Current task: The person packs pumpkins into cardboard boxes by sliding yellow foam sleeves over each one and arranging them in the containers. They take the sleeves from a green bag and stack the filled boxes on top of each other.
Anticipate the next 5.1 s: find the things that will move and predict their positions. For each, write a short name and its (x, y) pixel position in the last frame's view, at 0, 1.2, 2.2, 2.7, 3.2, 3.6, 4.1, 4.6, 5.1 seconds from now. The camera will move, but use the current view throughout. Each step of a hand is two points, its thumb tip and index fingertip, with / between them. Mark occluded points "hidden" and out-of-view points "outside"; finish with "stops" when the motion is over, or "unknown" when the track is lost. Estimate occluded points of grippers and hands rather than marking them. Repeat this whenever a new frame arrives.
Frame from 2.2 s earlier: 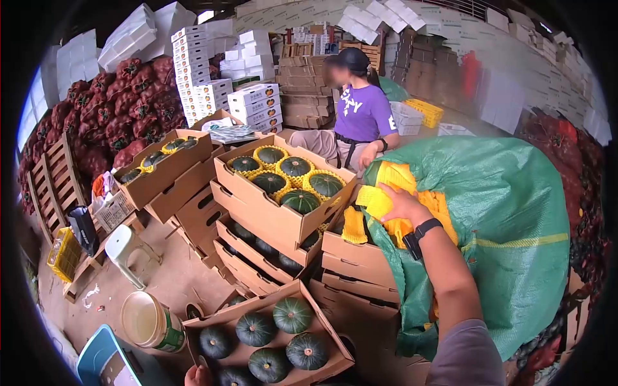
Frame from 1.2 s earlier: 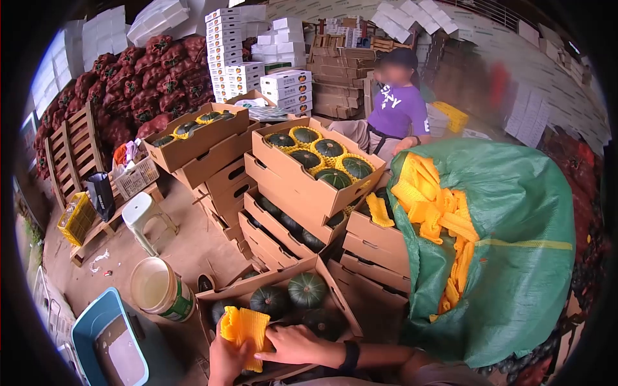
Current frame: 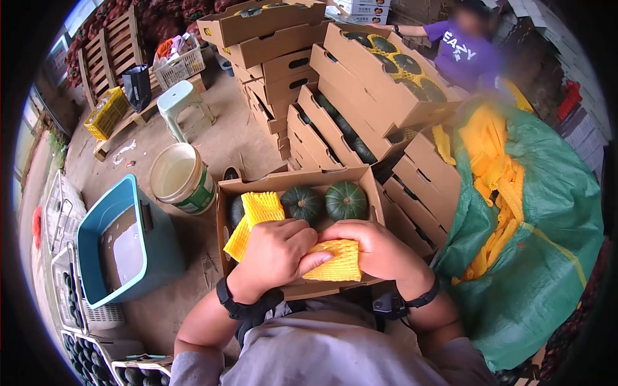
dark green pumpkin: (350, 250) (350, 250) (330, 259) (328, 240) (317, 250) (347, 256) (340, 258) stops
yellow foam net sleeve: (330, 261) (335, 290) (293, 231) (331, 221) (299, 238) (337, 253) (339, 268) stops
yellow foam net sleeve: (264, 209) (264, 209) (264, 209) (264, 209) (264, 209) (257, 215) (325, 274) (344, 232) (336, 258)
left hand: (330, 260)/(304, 248) (252, 288)/(330, 274) (296, 279)/(321, 241) (335, 257)/(305, 212) (285, 240)/(314, 228) (279, 227)/(257, 185) (328, 277)/(313, 260) (325, 251)/(335, 238) (330, 266)/(322, 260)
right hand: (335, 251)/(322, 239) (329, 267)/(321, 273) (338, 253)/(313, 244) (354, 227)/(364, 208) (324, 272)/(350, 211) (348, 278)/(337, 242) (348, 250)/(332, 249) (359, 226)/(369, 224) (400, 207)/(362, 199)

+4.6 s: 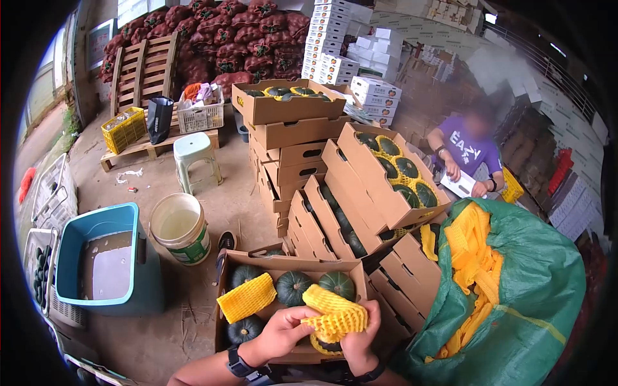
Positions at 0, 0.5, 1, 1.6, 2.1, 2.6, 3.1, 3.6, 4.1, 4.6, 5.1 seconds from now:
striped green pumpkin: (336, 287) (336, 287) (333, 289) (299, 299) (316, 323) (301, 321) (325, 302) (332, 289) stops
yellow foam net sleeve: (335, 313) (326, 331) (301, 310) (266, 285) (314, 306) (301, 317) (325, 302) (325, 290) (335, 285) stops
yellow foam net sleeve: (246, 297) (246, 297) (246, 297) (246, 297) (246, 297) (246, 297) (246, 297) (258, 292) (293, 349) (308, 320) (290, 354)
left hand: (317, 325)/(326, 316) (319, 337)/(313, 332) (262, 302)/(307, 287) (293, 313)/(287, 284) (311, 336)/(293, 297) (293, 323)/(286, 287) (283, 306)/(296, 293) (242, 298)/(246, 284) (298, 356)/(270, 338) (284, 324)/(291, 328) (273, 341)/(284, 346)
right hand: (346, 309)/(355, 308) (382, 297)/(352, 289) (326, 300)/(327, 279) (347, 309)/(335, 291) (347, 300)/(356, 300) (322, 324)/(323, 292) (328, 316)/(329, 275) (332, 308)/(318, 281) (302, 349)/(288, 335) (328, 299)/(319, 288) (297, 342)/(296, 340)

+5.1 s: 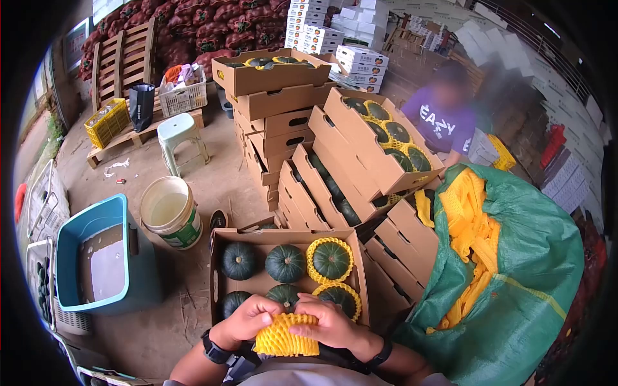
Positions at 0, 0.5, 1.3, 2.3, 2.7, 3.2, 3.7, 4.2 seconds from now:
dark green pumpkin: (286, 262) (280, 262) (293, 298) (275, 289) (284, 264) stops
yellow foam net sleeve: (288, 335) (242, 290) (279, 273) (268, 290) (283, 264) stops
yellow foam net sleeve: hidden hidden hidden hidden hidden (465, 242) (294, 312) (276, 313)
yellow foam net sleeve: hidden hidden hidden hidden hidden hidden (265, 271) (331, 265)
left hand: (269, 321)/(282, 325) (218, 287)/(238, 267) (281, 321)/(269, 270) (233, 273)/(259, 265) (244, 260)/(258, 255) (242, 278)/(246, 264) (276, 293)/(282, 280) (273, 313)/(256, 308)
right hand: (294, 322)/(293, 319) (279, 279)/(272, 252) (306, 268)/(312, 258) (273, 313)/(262, 259) (289, 281)/(281, 252) (467, 247)/(482, 232) (303, 320)/(301, 295) (292, 305)/(281, 297)

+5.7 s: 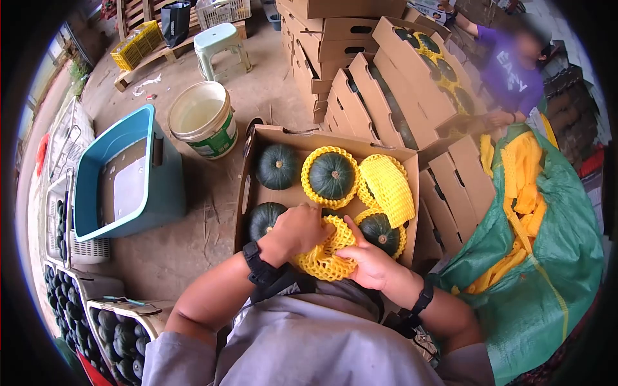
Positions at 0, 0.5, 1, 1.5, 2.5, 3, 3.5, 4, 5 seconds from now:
green pumpkin with yellow patch: (323, 243) (336, 246) (339, 237) (332, 228) (245, 215) (300, 219) (306, 214) (307, 227) (324, 234)
yellow foam net sleeve: (326, 252) (337, 243) (340, 236) (333, 226) (254, 215) (298, 212) (307, 211) (297, 223) (325, 234)
left hand: (323, 229)/(315, 213) (316, 205)/(327, 180) (316, 207)/(315, 187) (300, 213)/(316, 200) (229, 219)/(231, 184) (304, 227)/(271, 174) (294, 214)/(282, 176) (275, 214)/(298, 192) (294, 251)/(291, 227)
right hand: (338, 249)/(343, 221) (369, 214)/(347, 215) (356, 236)/(362, 199) (354, 224)/(352, 192) (329, 235)/(323, 211) (342, 209)/(331, 167) (334, 206)/(334, 175) (296, 275)/(315, 188) (335, 250)/(326, 209)

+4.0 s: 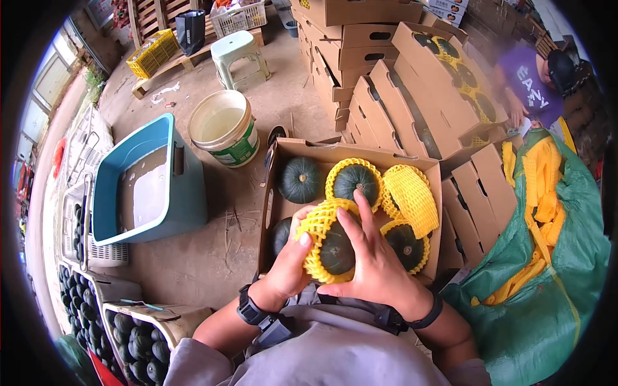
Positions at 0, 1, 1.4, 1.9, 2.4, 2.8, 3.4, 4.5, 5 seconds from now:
green pumpkin with yellow patch: (333, 243) (347, 248) (352, 247) stops
dark green pumpkin: (283, 237) (282, 240) (287, 242) (287, 242) (287, 242) (287, 242) (287, 242) (350, 250) (337, 228)
yellow foam net sleeve: (323, 241) (348, 248) (355, 242) stops
yellow foam net sleeve: (412, 199) (412, 199) (390, 234) (343, 284) (376, 232) (371, 253) (338, 278) (350, 249) (337, 228)
left hand: (302, 231)/(323, 207) (317, 263)/(315, 239) (364, 265)/(358, 227) (358, 267)/(337, 255) (368, 252)/(366, 215) (327, 221)/(343, 221) (320, 292)/(327, 267) (303, 215)/(333, 200) (296, 215)/(315, 194)
right hand: (321, 290)/(343, 206) (359, 263)/(352, 224) (403, 252)/(399, 238) (362, 285)/(351, 266) (382, 233)/(387, 217) (420, 235)/(390, 220) (370, 257)/(361, 246) (395, 214)/(369, 218) (360, 234)/(365, 190)

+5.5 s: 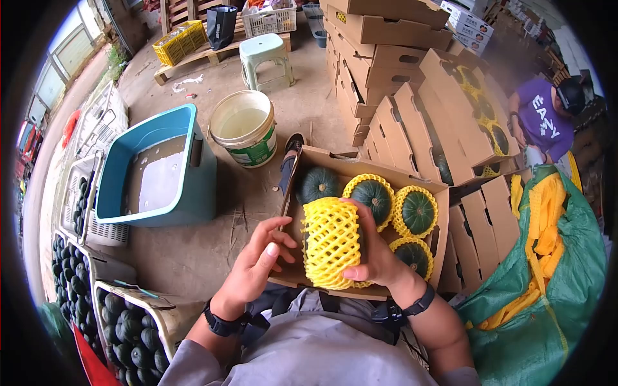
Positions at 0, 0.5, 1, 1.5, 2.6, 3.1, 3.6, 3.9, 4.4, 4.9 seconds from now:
dark green pumpkin: (334, 242) (303, 251) (312, 248) (308, 243) (312, 249) stops
dark green pumpkin: (320, 186) (320, 186) (320, 186) (320, 186) (320, 186) (320, 186) (320, 186) (320, 191) (309, 208) (356, 246)
yellow foam net sleeve: (331, 242) (300, 251) (313, 246) (306, 241) (308, 236) stops
yellow foam net sleeve: hidden hidden hidden (411, 283) (361, 297) (360, 252) (340, 293) (288, 223) (266, 192) (364, 225)
left hand: (280, 245)/(283, 225) (277, 256)/(269, 260) (325, 275)/(337, 240) (339, 278)/(348, 243) (377, 301)/(356, 278) (351, 229)/(360, 244) (305, 273)/(344, 288) (206, 231)/(287, 191) (312, 229)/(282, 180) (359, 259)/(331, 202)
right hand: (338, 278)/(340, 201) (306, 279)/(296, 239) (345, 281)/(345, 245) (418, 278)/(417, 277) (383, 299)/(379, 279) (402, 229)/(381, 219) (358, 279)/(356, 272) (315, 219)/(317, 181) (346, 241)/(351, 196) (400, 226)/(415, 229)

